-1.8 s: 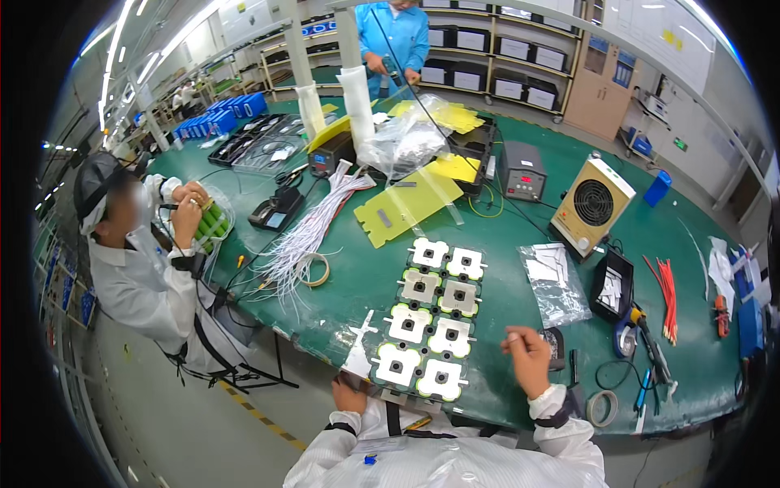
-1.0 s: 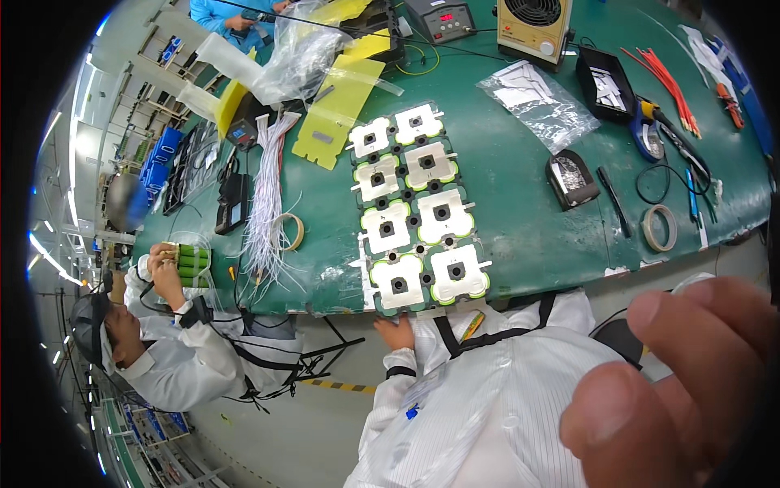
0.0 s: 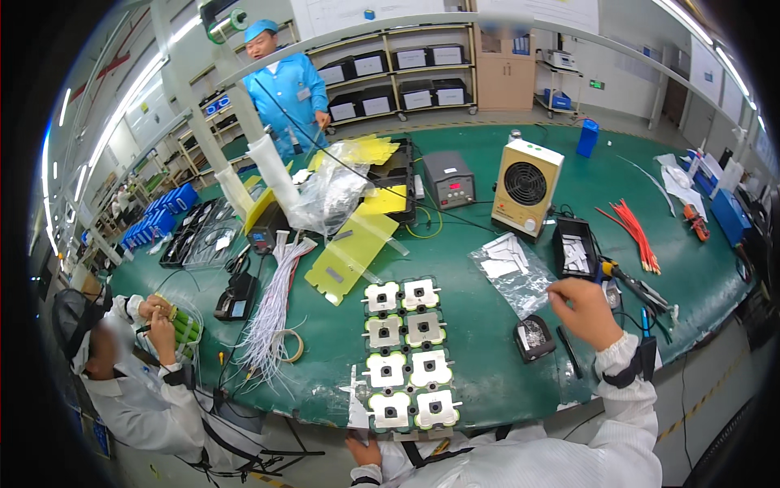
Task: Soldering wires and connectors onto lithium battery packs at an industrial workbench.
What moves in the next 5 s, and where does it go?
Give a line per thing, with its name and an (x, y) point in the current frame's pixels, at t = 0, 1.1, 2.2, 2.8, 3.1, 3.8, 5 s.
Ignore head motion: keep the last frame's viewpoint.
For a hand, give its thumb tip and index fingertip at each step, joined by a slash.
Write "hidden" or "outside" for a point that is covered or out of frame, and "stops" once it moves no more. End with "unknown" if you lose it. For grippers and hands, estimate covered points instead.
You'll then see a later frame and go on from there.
thin solder wire: hidden hidden (416, 470) (403, 466) (401, 457) hidden (328, 421)
left hand: (372, 435)/(351, 429) (373, 436)/(352, 435) (420, 478)/(403, 462) (388, 467)/(389, 465) (378, 460)/(375, 460) (320, 445)/(310, 435) (319, 437)/(310, 432)
right hand: (554, 299)/(552, 291) (493, 232)/(494, 231) (438, 472)/(426, 473) (432, 466)/(418, 458) (443, 452)/(431, 443) (614, 275)/(616, 266) (626, 277)/(625, 279)

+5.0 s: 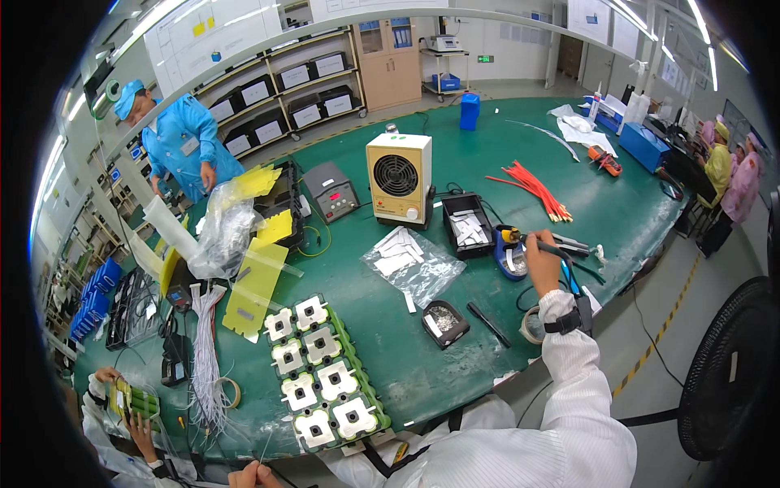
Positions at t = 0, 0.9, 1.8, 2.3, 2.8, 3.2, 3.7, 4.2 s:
soldering iron with dark handle: (548, 249) (532, 246) (532, 246) (532, 246) (532, 246) (544, 243) (537, 243) (456, 297)
thin solder wire: (264, 451) (261, 454) (268, 445) (264, 443) (304, 436) (302, 438) (305, 440) (334, 440)
clear plastic bag of white strips: (413, 265) (354, 272) (344, 277) stops
small black tray of solder scraps: (445, 323) (445, 323) (428, 263) (425, 257) stops
black marker pen: (489, 325) hidden hidden (486, 312) (503, 305) stops
left hand: (260, 467)/(255, 464) (257, 469)/(255, 469) (266, 455)/(264, 457) (259, 452)/(259, 453) (297, 449)/(294, 448) (300, 451)/(297, 451) (304, 449)/(301, 448) (326, 450)/(322, 447)
right hand: (531, 236)/(531, 238) (354, 295)/(347, 272) (432, 284)/(433, 271) (495, 328)/(494, 314) (519, 234)/(520, 230) (527, 236)/(528, 237) (531, 230)/(535, 237) (459, 278)/(459, 262)

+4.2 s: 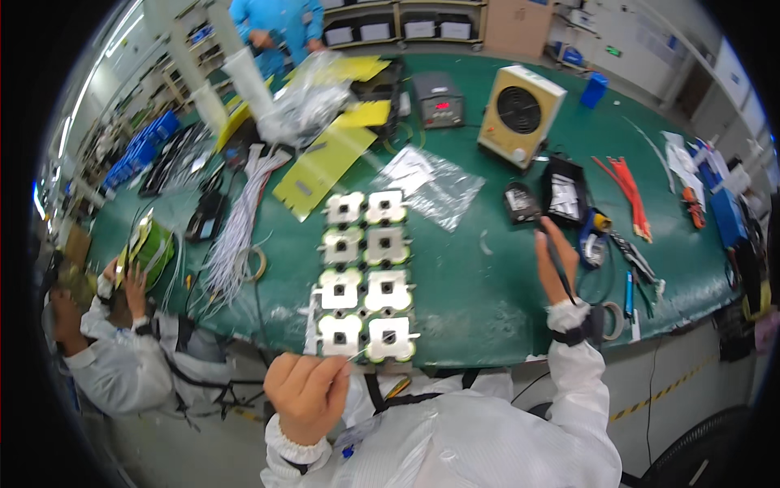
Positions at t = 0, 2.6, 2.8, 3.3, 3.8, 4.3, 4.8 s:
soldering iron with dark handle: (555, 254) (480, 376) (480, 376) (486, 336) (467, 309) (462, 312) (462, 313)
thin solder wire: (355, 356) (394, 343) (396, 343) (358, 321) (389, 291) stops
left hand: (340, 365)/(339, 362) (372, 360)/(374, 357) (374, 359)/(376, 356) (334, 334)/(334, 320) (369, 304)/(368, 297) (372, 303)/(371, 296) (381, 301)/(379, 296)
right hand: (539, 238)/(545, 222) (477, 376)/(478, 369) (478, 377)/(478, 369) (495, 348)/(502, 337) (474, 330)/(477, 317) (471, 334)/(473, 320) (471, 335)/(473, 324)

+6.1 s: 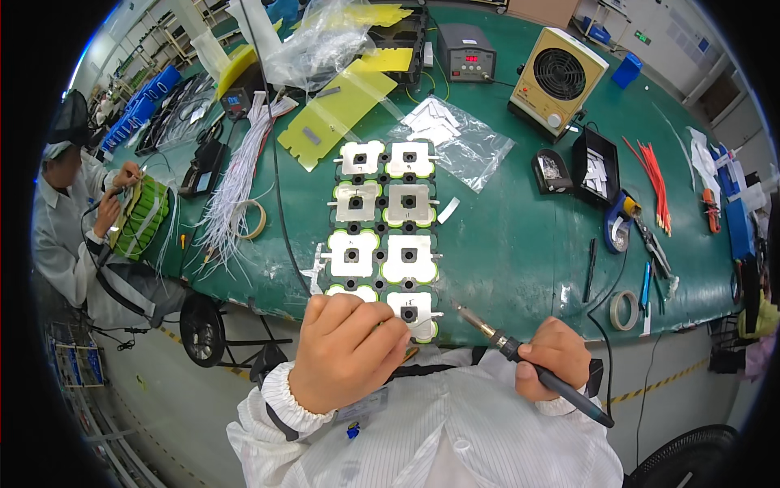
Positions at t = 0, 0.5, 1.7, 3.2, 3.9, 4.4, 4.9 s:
soldering iron with dark handle: (529, 361) (516, 368) (567, 289) (510, 262) (532, 241) (511, 217) (500, 213)
thin solder wire: (419, 321) (424, 319) (335, 208) (425, 203) (394, 143) (415, 158) (423, 158)
left hand: (396, 336)/(396, 329) (404, 333)/(402, 329) (310, 216)/(314, 208) (395, 211)/(402, 201) (358, 150)/(371, 140) (392, 162)/(393, 157) (398, 161)/(400, 154)
right hand: (516, 358)/(523, 350) (505, 365)/(510, 358) (568, 295)/(570, 274) (503, 259)/(503, 250) (528, 238)/(528, 234) (506, 214)/(506, 203) (493, 213)/(494, 199)

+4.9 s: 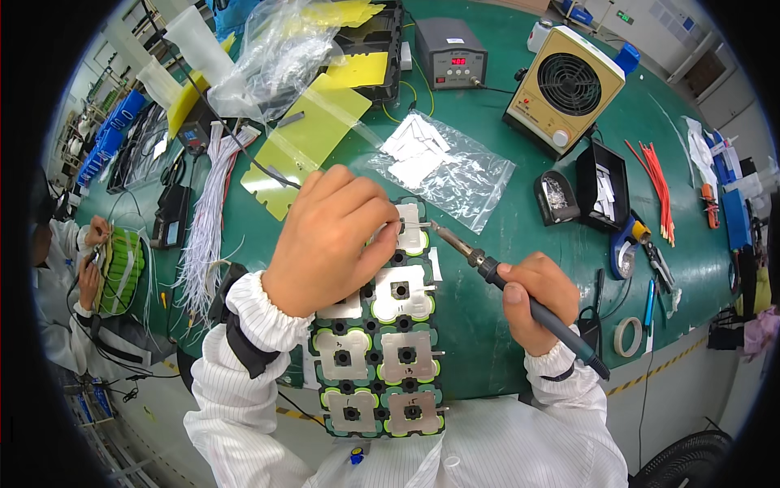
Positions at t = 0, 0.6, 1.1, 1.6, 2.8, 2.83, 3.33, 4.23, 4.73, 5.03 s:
soldering iron with dark handle: (509, 288) (510, 285) (509, 284) (540, 278) (518, 287) (518, 287) (563, 275) (613, 261) (625, 285) (499, 263)
thin solder wire: (413, 224) (416, 223) (399, 205) (253, 226) hidden hidden (224, 278) (262, 236) (290, 208) (277, 225)
left hand: (382, 229)/(384, 223) (393, 228)/(393, 221) (372, 214)/(374, 206) (229, 242)/(228, 230) unknown
right hand: (500, 286)/(502, 271) (504, 283)/(505, 270) (504, 281)/(505, 268) (534, 267)/(533, 259) (508, 277)/(509, 266) (508, 276)/(509, 266) (555, 264)/(558, 253) (606, 229)/(625, 209) (598, 248)/(606, 204) (488, 272)/(492, 217)

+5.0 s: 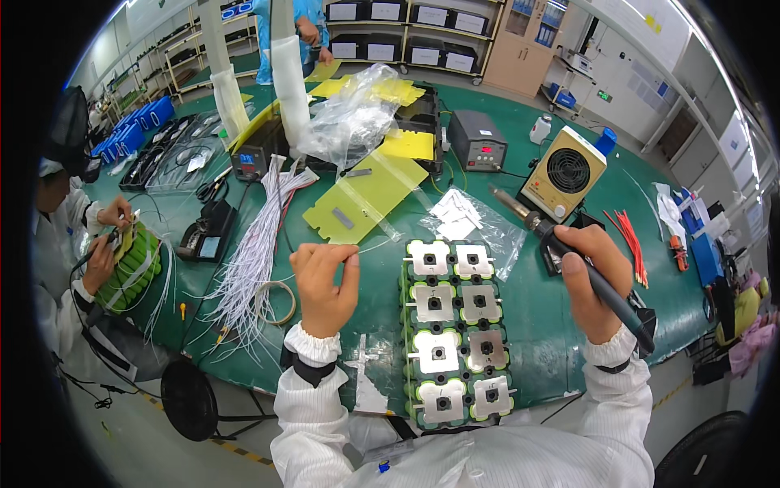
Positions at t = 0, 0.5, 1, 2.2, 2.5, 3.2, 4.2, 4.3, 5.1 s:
soldering iron with dark handle: (567, 253) (488, 283) (483, 280) (482, 279) (482, 279) (491, 327) (488, 327) (488, 328) (498, 375)
thin solder wire: (375, 246) (381, 264) (383, 265) (388, 264) (379, 261) (392, 304) (395, 300) (391, 298) (399, 355)
left hand: (353, 257)/(354, 253) (356, 271)/(355, 267) (358, 272)/(357, 269) (365, 272)/(366, 267) (359, 269)/(359, 263) (367, 303)/(361, 298) (372, 302)/(368, 296) (368, 300)/(364, 295) (377, 352)/(369, 351)
right hand: (564, 256)/(561, 233) (480, 285)/(470, 268) (475, 281)/(467, 268) (475, 281)/(468, 265) (477, 280)/(468, 265) (491, 334)/(484, 317) (486, 332)/(480, 318) (487, 332)/(480, 317) (498, 385)/(493, 371)

